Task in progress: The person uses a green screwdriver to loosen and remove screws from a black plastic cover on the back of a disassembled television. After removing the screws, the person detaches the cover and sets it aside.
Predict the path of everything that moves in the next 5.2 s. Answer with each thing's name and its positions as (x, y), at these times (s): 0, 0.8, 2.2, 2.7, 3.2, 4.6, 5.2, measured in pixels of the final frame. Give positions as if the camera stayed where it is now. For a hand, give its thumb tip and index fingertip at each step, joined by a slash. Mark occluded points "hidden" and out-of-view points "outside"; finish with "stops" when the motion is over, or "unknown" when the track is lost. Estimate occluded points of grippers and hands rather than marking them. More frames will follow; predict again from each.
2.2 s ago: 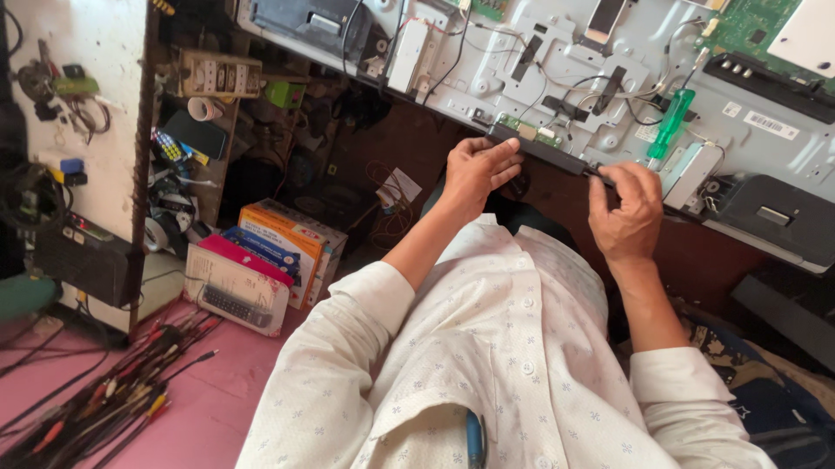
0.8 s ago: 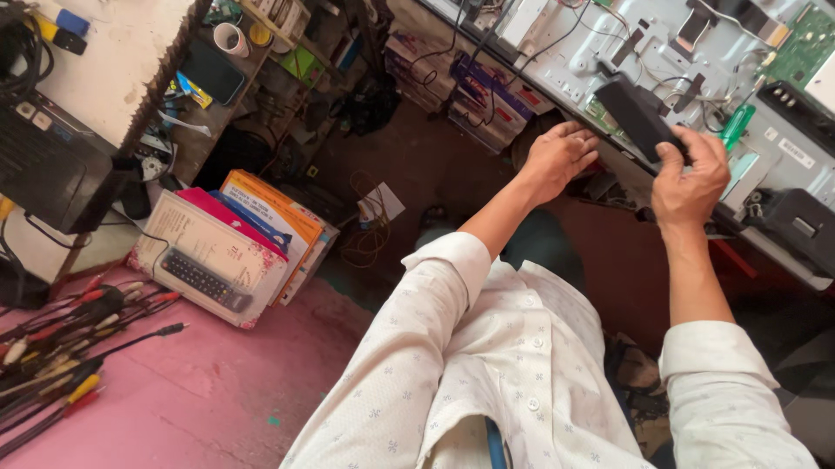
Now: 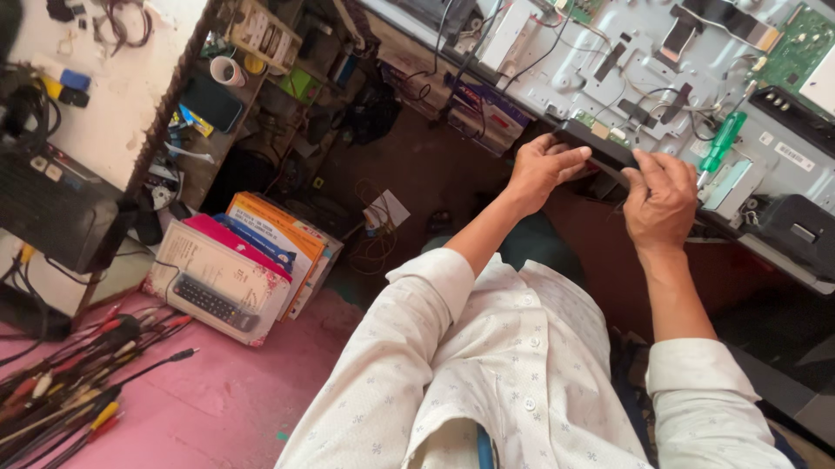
long black plastic cover: (600, 149) (611, 150) (616, 154) (621, 153) (619, 151) (617, 152) (610, 154)
left hand: (583, 150)/(579, 137) (594, 139)/(577, 146) (595, 139)/(583, 143) (597, 137)/(587, 141) (598, 133)/(584, 138) (595, 138)/(591, 141) (601, 140)/(605, 148)
right hand: (627, 172)/(636, 157) (641, 173)/(653, 160) (667, 181)/(679, 180) (669, 180)/(683, 176) (670, 177)/(684, 175) (669, 177)/(678, 175) (664, 182)/(676, 177)

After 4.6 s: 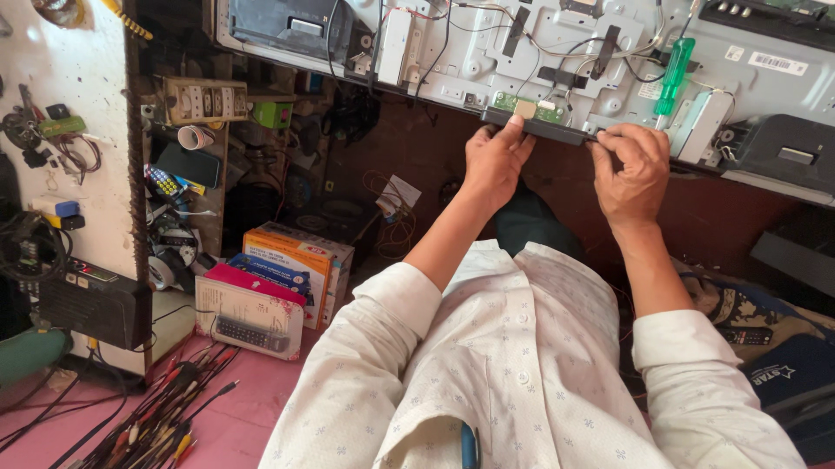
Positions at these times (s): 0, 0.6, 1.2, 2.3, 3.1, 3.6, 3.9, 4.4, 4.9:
long black plastic cover: (538, 128) (532, 131) (535, 139) (533, 148) (538, 121) (558, 93) (554, 115) (573, 120) (589, 103)
left hand: (514, 118)/(515, 119) (521, 118)/(534, 119) (538, 136)/(537, 128) (522, 142)/(520, 134) (525, 117)/(522, 102) (508, 105)/(516, 104) (519, 124)/(527, 126) (514, 112)/(517, 101) (510, 101)/(502, 78)
right hand: (594, 144)/(600, 141) (590, 150)/(598, 144) (571, 162)/(583, 143) (567, 179)/(581, 154) (574, 137)/(602, 118) (580, 131)/(635, 125) (570, 166)/(592, 153) (581, 169)/(602, 157) (608, 148)/(625, 141)

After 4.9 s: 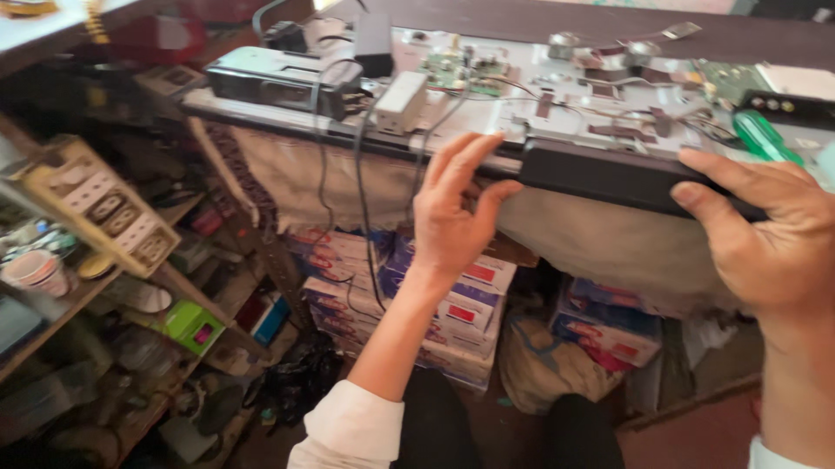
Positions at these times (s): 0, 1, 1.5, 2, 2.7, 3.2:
long black plastic cover: (608, 176) (599, 172) (602, 168) (602, 170) (624, 165) (690, 144)
left hand: (514, 182)/(495, 134) (509, 172)/(510, 128) (518, 171)/(516, 121) (522, 174)/(557, 126) (526, 177)/(559, 156) (666, 290)/(589, 204)
right hand: (675, 190)/(695, 164) (659, 185)/(681, 150) (655, 193)/(683, 151) (649, 203)/(670, 151) outside (829, 110)/outside

